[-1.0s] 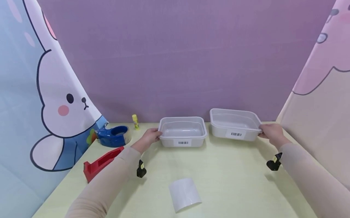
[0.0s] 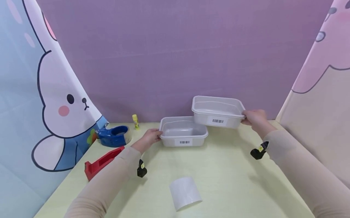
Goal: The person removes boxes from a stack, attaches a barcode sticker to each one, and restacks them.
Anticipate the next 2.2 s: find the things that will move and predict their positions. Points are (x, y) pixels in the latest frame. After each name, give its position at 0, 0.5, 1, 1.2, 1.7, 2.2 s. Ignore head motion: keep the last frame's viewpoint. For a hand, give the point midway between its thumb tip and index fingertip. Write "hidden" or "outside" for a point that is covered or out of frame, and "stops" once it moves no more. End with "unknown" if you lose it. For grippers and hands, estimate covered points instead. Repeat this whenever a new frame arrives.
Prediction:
white plastic box with barcode label: (218, 112) (198, 113) (186, 118) (184, 119) (183, 123) (183, 124)
right hand: (243, 113) (223, 113) (211, 116) (209, 118) (207, 122) (206, 125)

